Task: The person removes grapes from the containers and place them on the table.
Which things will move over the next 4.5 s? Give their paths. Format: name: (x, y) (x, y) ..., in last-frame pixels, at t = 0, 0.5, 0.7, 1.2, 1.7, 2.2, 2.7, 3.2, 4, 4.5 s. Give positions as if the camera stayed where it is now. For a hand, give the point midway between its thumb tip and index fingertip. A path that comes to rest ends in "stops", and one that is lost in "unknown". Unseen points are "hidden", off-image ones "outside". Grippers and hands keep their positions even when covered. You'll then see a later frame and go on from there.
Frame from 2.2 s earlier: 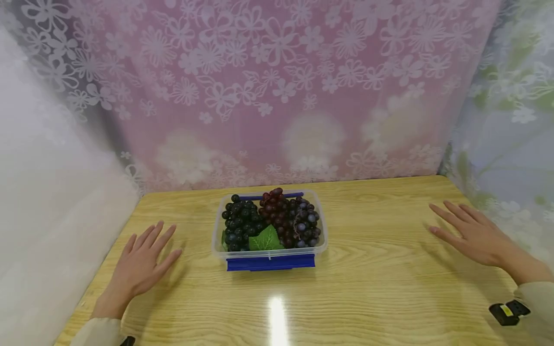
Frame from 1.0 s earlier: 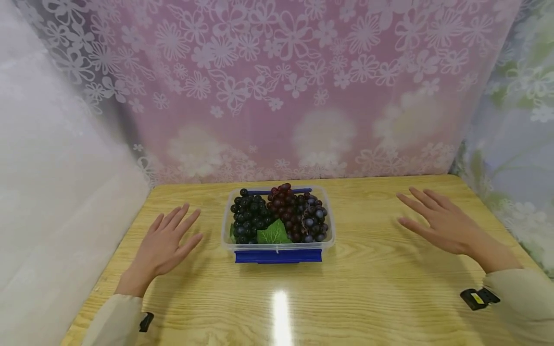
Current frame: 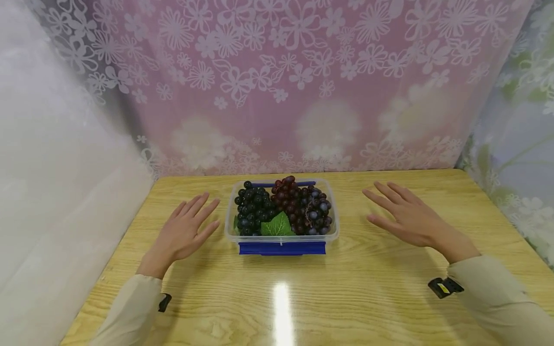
right hand: (372, 205) (362, 206) (360, 207) (352, 208) unknown

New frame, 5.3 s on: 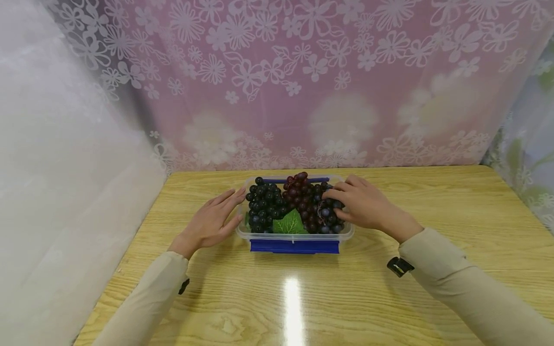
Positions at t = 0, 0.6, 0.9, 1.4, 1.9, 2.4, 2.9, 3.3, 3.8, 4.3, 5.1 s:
dusky purple grape bunch: (329, 210) (329, 211) (330, 211) (330, 210) (333, 204) (341, 194) (355, 180) (374, 171) (374, 191) (372, 210) (373, 222)
right hand: (334, 204) (335, 204) (335, 203) (335, 203) (340, 194) (351, 182) (369, 169) (386, 161) (382, 182) (382, 202) (385, 228)

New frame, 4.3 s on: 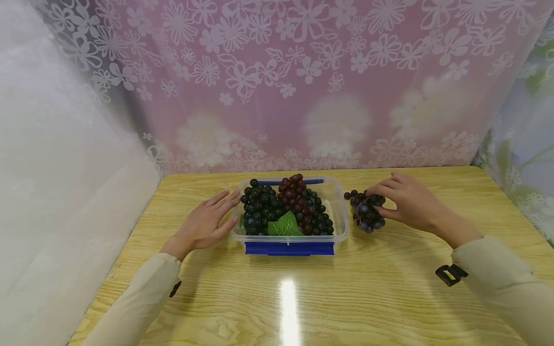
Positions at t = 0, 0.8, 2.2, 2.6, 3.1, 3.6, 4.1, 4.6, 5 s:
dusky purple grape bunch: (366, 210) (365, 223) (364, 227) stops
right hand: (376, 203) (379, 228) (376, 216) (378, 202) (363, 198) (339, 198) (322, 197) (306, 199) (296, 201)

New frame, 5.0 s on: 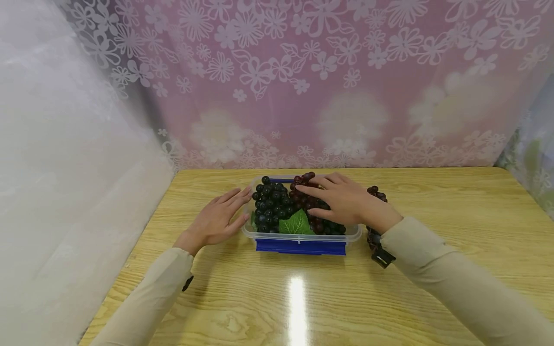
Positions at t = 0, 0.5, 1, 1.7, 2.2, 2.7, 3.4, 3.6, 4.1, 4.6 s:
dark red grape bunch: (304, 198) (304, 198) (303, 198) (304, 197) (306, 198) (308, 199) (312, 199) (314, 196) (326, 184) (364, 163)
right hand: (308, 200) (303, 200) (304, 198) (306, 199) (308, 198) (312, 199) (315, 191) (318, 185) (334, 170) (375, 153)

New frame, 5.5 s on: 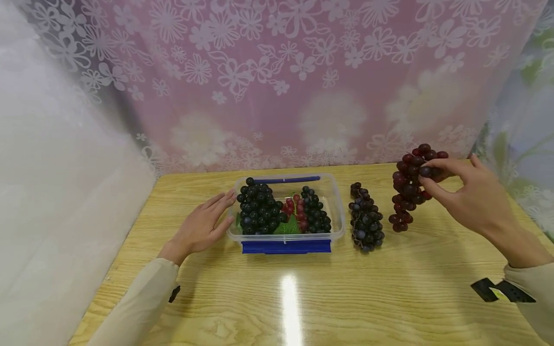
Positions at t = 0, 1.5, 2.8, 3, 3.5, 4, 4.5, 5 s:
dark red grape bunch: (413, 183) (389, 209) (390, 219) stops
right hand: (427, 172) (396, 192) (401, 193) (400, 192) (382, 191) (361, 189) (336, 189) (316, 197)

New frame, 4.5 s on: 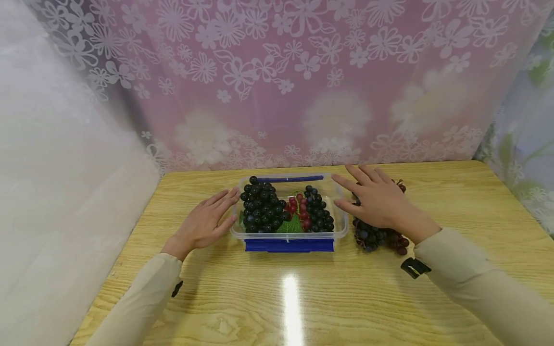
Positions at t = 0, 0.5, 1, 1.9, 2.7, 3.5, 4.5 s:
right hand: (340, 189) (320, 197) (318, 209) (315, 220) (319, 219) (319, 227) (328, 204)

